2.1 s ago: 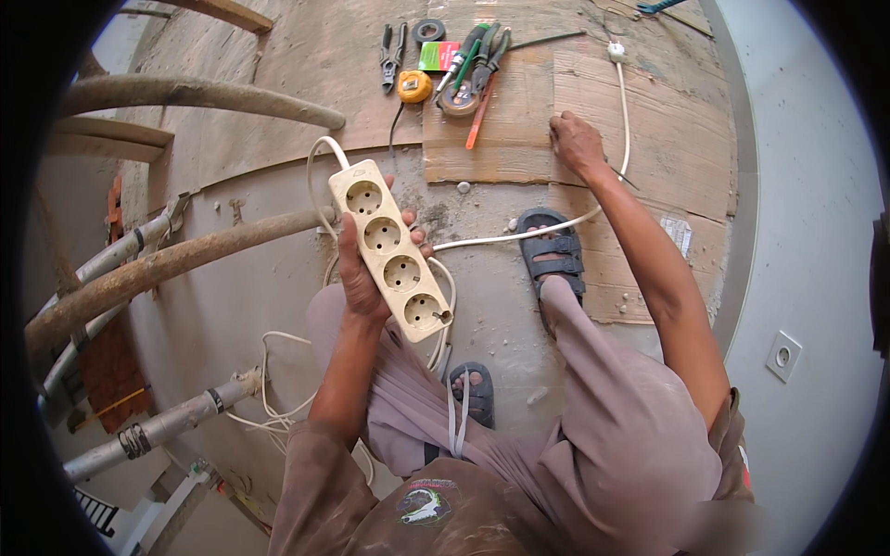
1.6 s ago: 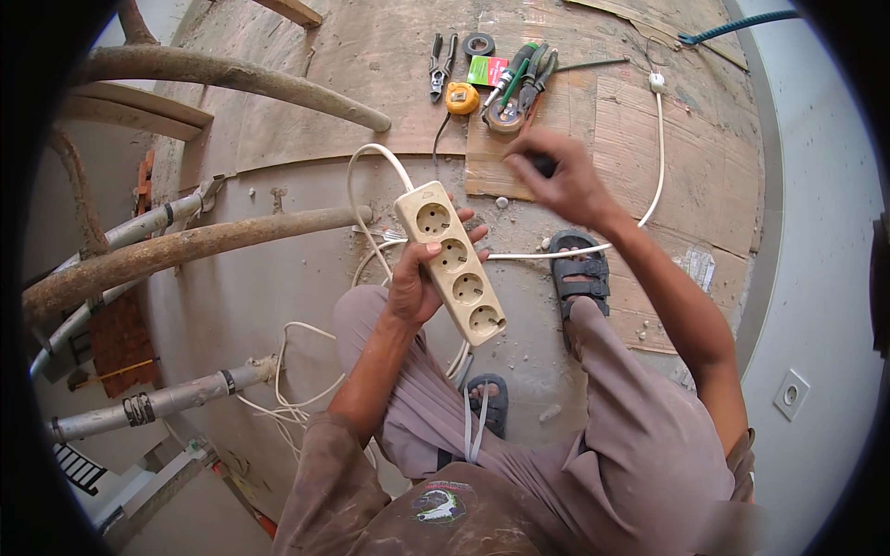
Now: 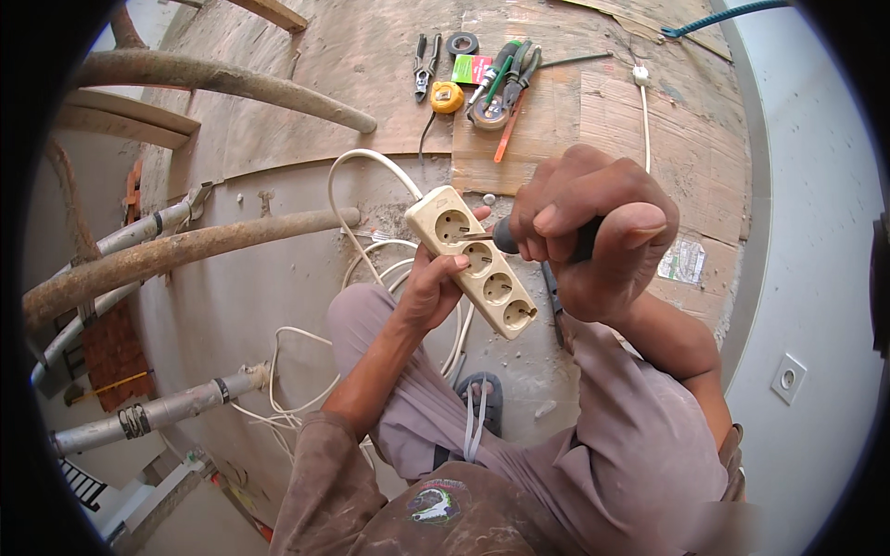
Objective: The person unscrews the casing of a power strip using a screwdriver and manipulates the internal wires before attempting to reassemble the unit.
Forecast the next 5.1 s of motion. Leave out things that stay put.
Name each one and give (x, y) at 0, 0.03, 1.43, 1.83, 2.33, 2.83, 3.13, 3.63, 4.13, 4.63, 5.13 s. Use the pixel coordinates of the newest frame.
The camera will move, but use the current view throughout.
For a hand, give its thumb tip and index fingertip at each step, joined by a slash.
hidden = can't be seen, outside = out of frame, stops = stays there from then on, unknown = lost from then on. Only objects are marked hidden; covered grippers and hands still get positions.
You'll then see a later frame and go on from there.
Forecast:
cream four-socket power strip: (473, 261) (473, 262) (474, 262) (473, 260) (471, 258) (467, 259) (464, 260) (464, 267) (447, 312) (439, 330) (445, 324)
black-handled screwdriver: (526, 236) (521, 237) (545, 197) (542, 203) (527, 183) (527, 229) (535, 233) (535, 227) (521, 279) (504, 293) (502, 275)
right hand: (639, 218)/(551, 217) (621, 215)/(544, 220) (673, 148)/(590, 144) (666, 151)/(580, 148) (549, 181)/(544, 129) (553, 249)/(540, 179) (569, 245)/(552, 188) (563, 228)/(546, 171) (558, 291)/(542, 238) (537, 300)/(516, 259) (532, 286)/(506, 245)

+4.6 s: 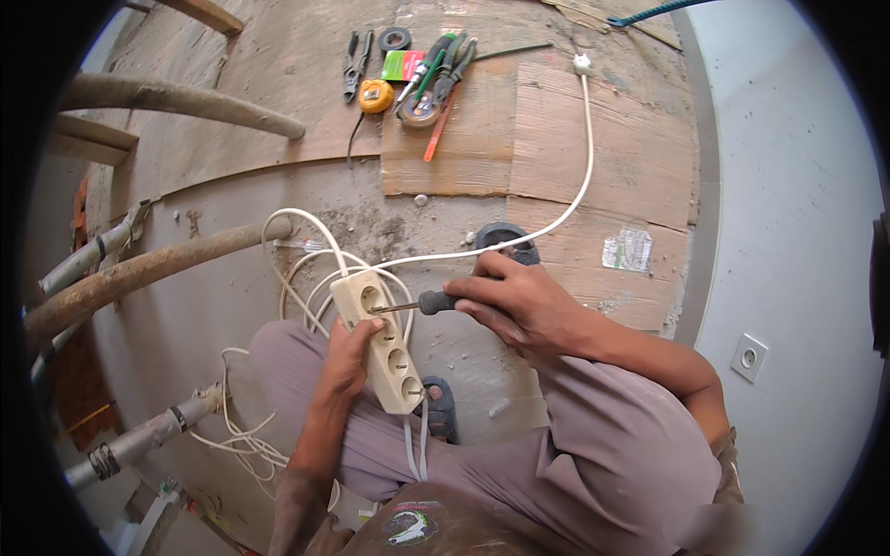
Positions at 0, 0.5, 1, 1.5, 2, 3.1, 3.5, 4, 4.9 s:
cream four-socket power strip: (378, 342) (384, 335) (387, 331) (376, 308) (369, 309) (379, 273) (376, 265) (378, 256) (372, 260)
black-handled screwdriver: (438, 302) (436, 282) (450, 282) (658, 177) (553, 194) (522, 231) hidden hidden (445, 301)
left hand: (381, 322)/(379, 303) (382, 312)/(383, 292) (387, 310)/(388, 289) (369, 286)/(381, 277) (343, 282)/(371, 275) (366, 263)/(393, 260) (378, 275)/(398, 263) (382, 281)/(393, 239) (388, 282)/(409, 256)
right hand: (472, 309)/(446, 268) (465, 294)/(436, 254) (471, 301)/(454, 276) (670, 152)/(658, 121) (535, 203)/(538, 192) (521, 227)/(518, 224) (498, 224)/(499, 225) (500, 223)/(501, 221) (430, 313)/(427, 303)

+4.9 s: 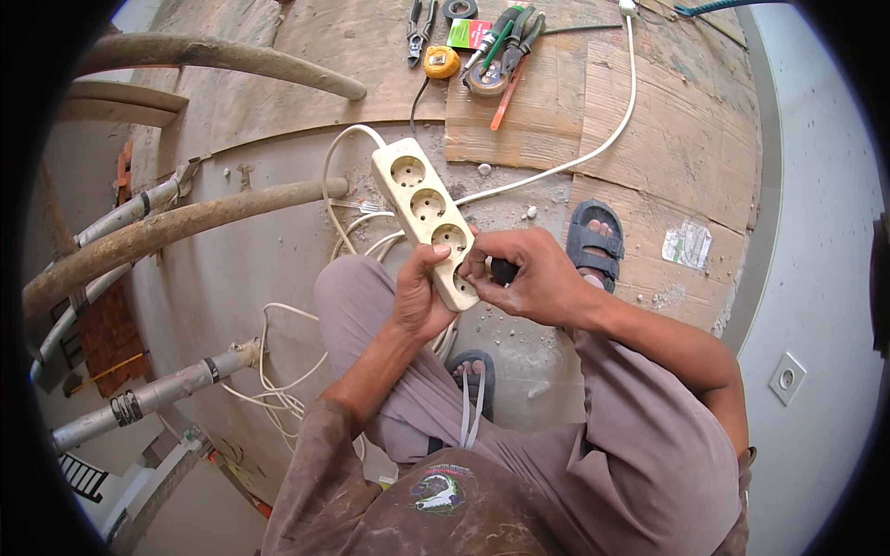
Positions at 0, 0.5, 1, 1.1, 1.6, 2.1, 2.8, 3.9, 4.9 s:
cream four-socket power strip: (428, 222) (421, 221) (437, 216) (437, 217) (431, 216) (451, 214) (430, 202) stops
black-handled screwdriver: (502, 271) (489, 274) (547, 264) (546, 260) (569, 205) (545, 273) (540, 259) hidden (628, 225)
left hand: (444, 246)/(467, 222) (440, 242)/(463, 223) (424, 235)/(449, 222) (421, 233)/(448, 220) (438, 235)/(450, 191) (458, 213)/(447, 199) (442, 217)/(431, 192) (445, 227)/(434, 178) (441, 229)/(436, 177)
right hand: (485, 282)/(483, 271) (478, 275)/(476, 266) (471, 269)/(459, 259) (468, 267)/(457, 257) (527, 207)/(522, 199) (495, 242)/(479, 247) (497, 221)/(488, 223) (483, 250)/(484, 233) (571, 199)/(557, 191)

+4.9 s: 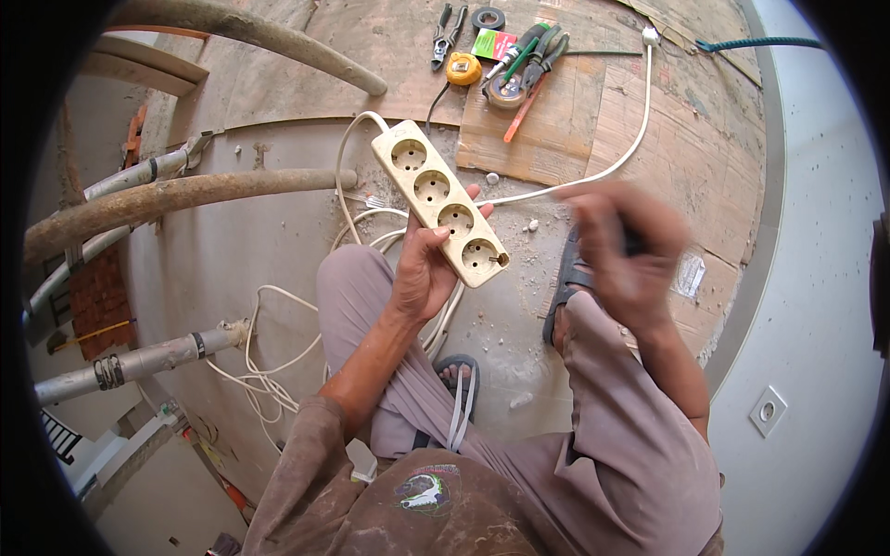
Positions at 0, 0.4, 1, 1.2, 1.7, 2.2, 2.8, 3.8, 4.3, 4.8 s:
cream four-socket power strip: (439, 204) (442, 208) (431, 213) (499, 202) (470, 244) (469, 230) (461, 229) (466, 225) (455, 229) (453, 224)
black-handled screwdriver: (629, 243) (551, 255) (521, 256) (622, 221) (534, 229) (540, 233) (526, 243) (542, 249) (537, 250) (538, 235)
left hand: (448, 230)/(447, 180) (451, 234)/(451, 182) (448, 237)/(449, 186) (462, 241)/(467, 209) (411, 225)/(431, 212) (410, 223)/(432, 213) (408, 234)/(417, 214) (431, 236)/(449, 228) (431, 240)/(447, 231) (430, 244)/(445, 233)
right hand: (579, 214)/(566, 205) (676, 252)/(589, 229) (645, 254)/(560, 226) (582, 230)/(577, 183) (523, 238)/(526, 191) (534, 236)/(525, 185) (525, 236)/(515, 192) (549, 265)/(528, 207) (545, 261)/(526, 212) (554, 273)/(514, 267)

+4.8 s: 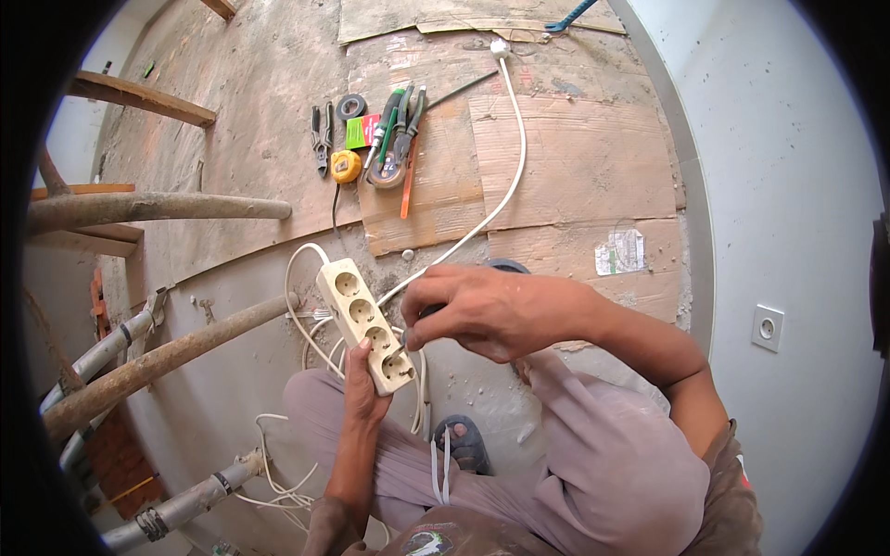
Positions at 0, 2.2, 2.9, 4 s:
cream four-socket power strip: (364, 325) (375, 359) stops
black-handled screwdriver: (428, 310) (480, 323) (350, 309) (450, 286)
white plug on a cord: (499, 47) (302, 268) (399, 263) (356, 283)
left hand: (368, 340)/(380, 324) (255, 259)/(271, 264) (318, 252)/(363, 259) (263, 312)/(322, 279)
right hand: (458, 334)/(416, 346) (468, 344)/(470, 327) (717, 200)/(506, 314) (486, 279)/(484, 265)

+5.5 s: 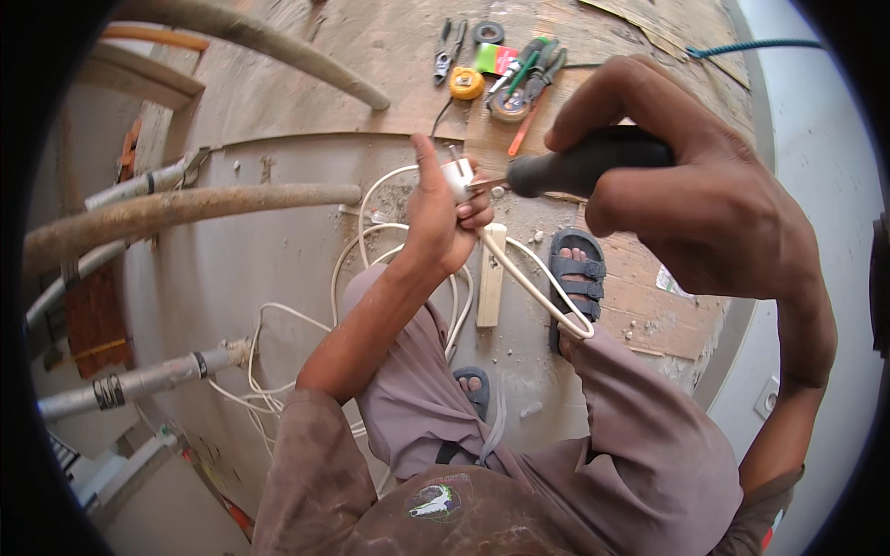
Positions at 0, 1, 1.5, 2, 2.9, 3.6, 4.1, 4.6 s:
black-handled screwdriver: (556, 170) (648, 63) (538, 93) (565, 96) (540, 121) (543, 97) (537, 141) (534, 164)
white plug on a cord: (458, 179) hidden hidden hidden (457, 156) (464, 159) (477, 153) (486, 164)
left hand: (415, 135)/(472, 169) (475, 73)/(518, 82) (454, 77)/(505, 88) (455, 85)/(511, 108) (407, 123)/(467, 142) (416, 119)/(474, 142) (440, 123)/(492, 140) (459, 125)/(480, 149)
right hand: (605, 213)/(566, 164) (673, 25)/(661, 10) (593, 102)/(563, 52) (607, 74)/(576, 19) (590, 109)/(586, 77) outside (495, 152)/(500, 153) (515, 172)/(521, 157)

